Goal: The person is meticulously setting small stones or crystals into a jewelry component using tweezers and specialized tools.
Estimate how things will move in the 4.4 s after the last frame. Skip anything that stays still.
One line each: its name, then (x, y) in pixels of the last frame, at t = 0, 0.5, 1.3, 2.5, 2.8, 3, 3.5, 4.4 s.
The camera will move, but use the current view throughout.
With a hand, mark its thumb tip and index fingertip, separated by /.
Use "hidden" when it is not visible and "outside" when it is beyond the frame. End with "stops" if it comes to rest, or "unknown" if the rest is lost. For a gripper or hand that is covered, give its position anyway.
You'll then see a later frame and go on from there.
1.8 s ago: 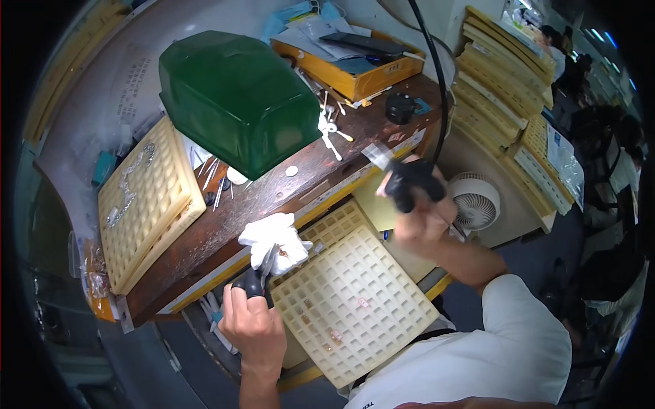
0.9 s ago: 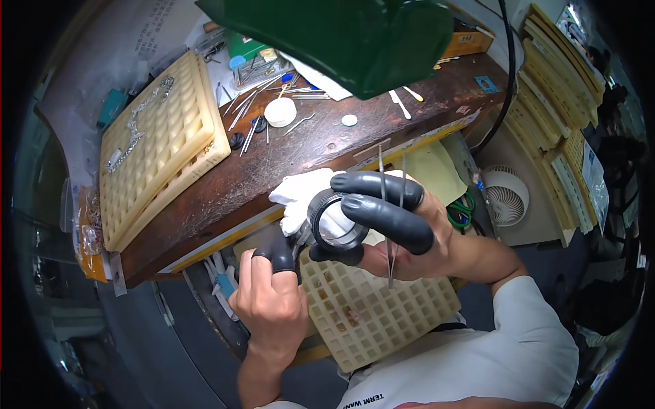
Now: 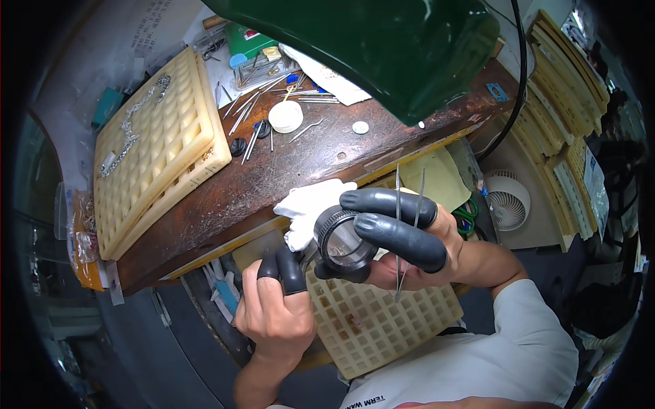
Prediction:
black jeweler's loupe: (346, 239) (348, 241) (472, 93) (471, 83) stops
metal tweezers: (406, 230) (405, 234) (496, 120) (402, 161) (396, 156) (395, 158) (394, 159) (389, 162)
red-handled pliers: (306, 258) (306, 255) (308, 245) (311, 242) stops
left hand: (283, 276)/(282, 255) (288, 268)/(282, 254) (287, 270)/(278, 277) (286, 271)/(283, 280) (287, 271)/(281, 282) (290, 272)/(283, 284) (288, 270)/(286, 273) (288, 264)/(288, 259)
right hand: (351, 266)/(352, 226) (354, 274)/(350, 230) (463, 114)/(481, 85) (372, 198)/(369, 172) (367, 200)/(364, 170) stops

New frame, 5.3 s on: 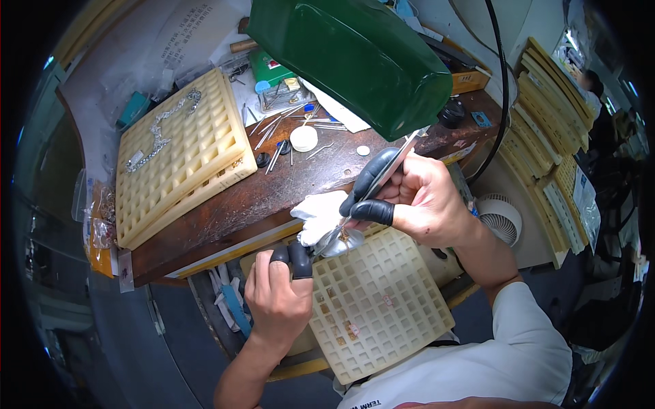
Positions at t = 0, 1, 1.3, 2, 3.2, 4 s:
metal tweezers: (382, 179) (367, 184) (366, 184) (372, 182) (367, 184) (360, 184)
left hand: (294, 269)/(294, 272) (297, 263)/(296, 251) (296, 263)/(296, 251) (293, 265)/(295, 251) (290, 271)/(294, 244) (293, 262)/(294, 253)
right hand: (365, 215)/(361, 189) (359, 210)/(350, 179) (358, 208)/(356, 189) (362, 210)/(357, 182) (359, 210)/(355, 189) (353, 206)/(350, 187)

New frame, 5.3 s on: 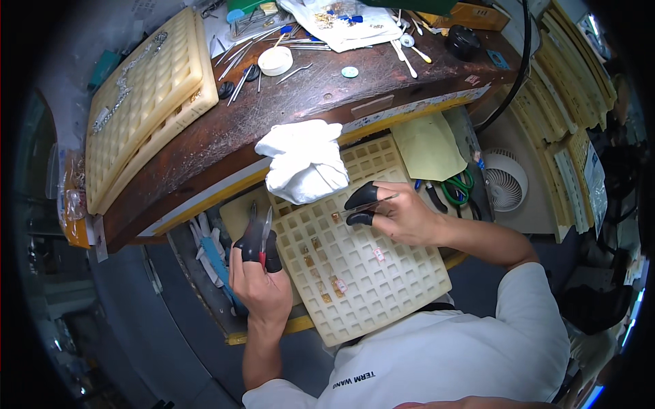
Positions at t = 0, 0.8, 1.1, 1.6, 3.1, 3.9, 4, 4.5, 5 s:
metal tweezers: (369, 206) (362, 204) (361, 202) (359, 200) (420, 193) (367, 230) (369, 229) (364, 225) (370, 215)
red-handled pliers: (265, 237) (268, 248) (270, 248) (272, 247) (294, 229) (293, 243) (290, 241) (301, 226) (279, 234)
small gold jewelry piece: (336, 217) (336, 217) (336, 217) (336, 218) (351, 235) (352, 246) (350, 245) (348, 239) (342, 229)
left hand: (266, 245)/(261, 236) (271, 255)/(267, 247) (272, 254)/(269, 245) (274, 253)/(270, 244) (337, 246)/(322, 233) (341, 263)/(325, 241) (337, 262)/(322, 240) (345, 255)/(325, 231) (317, 239)/(301, 228)
right hand: (362, 217)/(355, 212) (356, 217)/(346, 213) (353, 215)/(348, 210) (351, 215)/(346, 208) (402, 218)/(397, 206) (385, 249)/(373, 239) (388, 247)/(375, 235) (385, 242)/(370, 226) (381, 234)/(374, 222)

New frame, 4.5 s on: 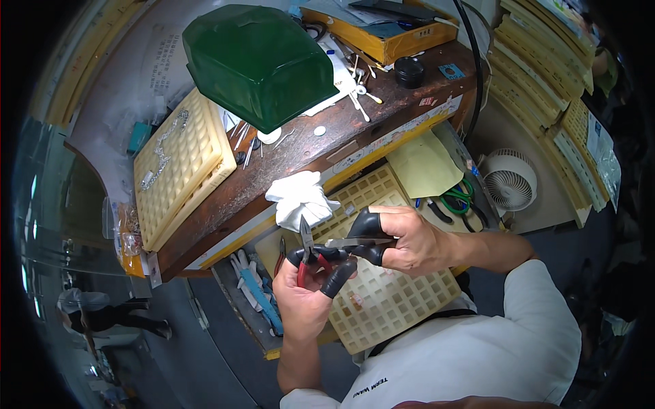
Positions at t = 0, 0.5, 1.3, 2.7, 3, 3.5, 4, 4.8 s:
metal tweezers: (359, 242) (364, 234) (352, 229) (385, 226) (387, 226) (388, 228) (386, 230) (479, 124)
red-handled pliers: (309, 248) (295, 256) (291, 246) (300, 259) (300, 260) (294, 259) (280, 248) (256, 227)
small gold jewelry piece: (347, 255) (342, 248) (335, 247) (353, 242) (354, 242) (353, 243) (352, 243) hidden
left hand: (346, 267)/(329, 251) (324, 258)/(311, 250) (326, 259)/(305, 246) (330, 269)/(313, 252) (330, 269)/(311, 253) (327, 268)/(311, 254) (319, 258)/(308, 250) (294, 240)/(280, 228)
right hand: (378, 255)/(364, 243) (375, 248)/(368, 239) (370, 246)/(372, 240) (400, 227)/(376, 223) (400, 226)/(376, 224) (400, 229)/(374, 226) (390, 239)/(373, 230) (457, 110)/(459, 91)

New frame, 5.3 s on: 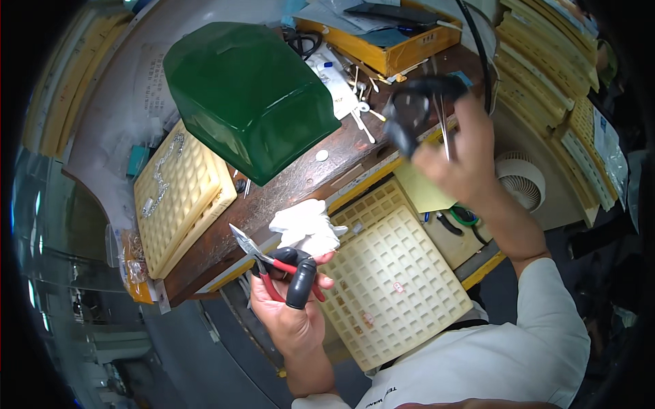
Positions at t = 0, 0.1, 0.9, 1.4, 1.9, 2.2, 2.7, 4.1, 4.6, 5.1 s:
black jeweler's loupe: (411, 109) (370, 214) (338, 266) (338, 265) (336, 274) (336, 276) (337, 281) stops
metal tweezers: (443, 125) (398, 158) (357, 231) (357, 231) (353, 239) (352, 241) (352, 249) stops
red-handled pliers: (261, 259) (258, 260) (258, 264) (256, 265) (257, 268) (256, 267) (255, 270) stops
left hand: (303, 269)/(288, 256) (301, 271)/(284, 257) (300, 275)/(276, 256) (303, 275)/(278, 259) (307, 280)/(278, 261) (310, 284)/(279, 262) (313, 279)/(281, 262) (316, 282)/(288, 255) (324, 281)/(286, 258) (316, 283)/(282, 256)
right hand: (406, 149)/(418, 108) (378, 245)/(371, 183) (354, 302)/(334, 247) (354, 304)/(332, 241) (349, 305)/(336, 249) (347, 308)/(336, 255) (350, 311)/(338, 262) (356, 311)/(335, 268) stops

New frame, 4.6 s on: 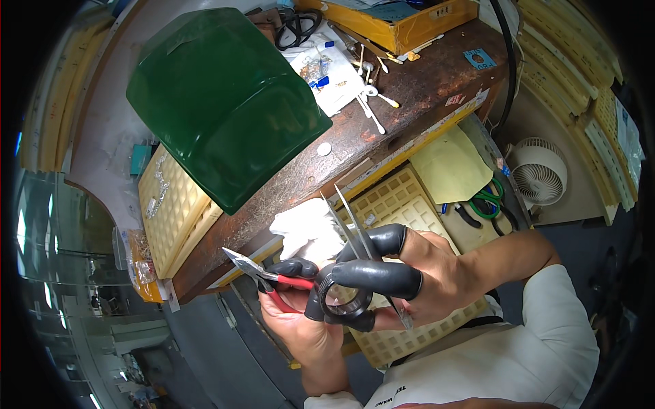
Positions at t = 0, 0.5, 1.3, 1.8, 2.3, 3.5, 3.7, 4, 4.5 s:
left hand: (330, 285)/(291, 259) (322, 288)/(288, 256) (326, 290)/(297, 253) (335, 289)/(294, 267) (332, 288)/(302, 251) (334, 291)/(294, 268) stops

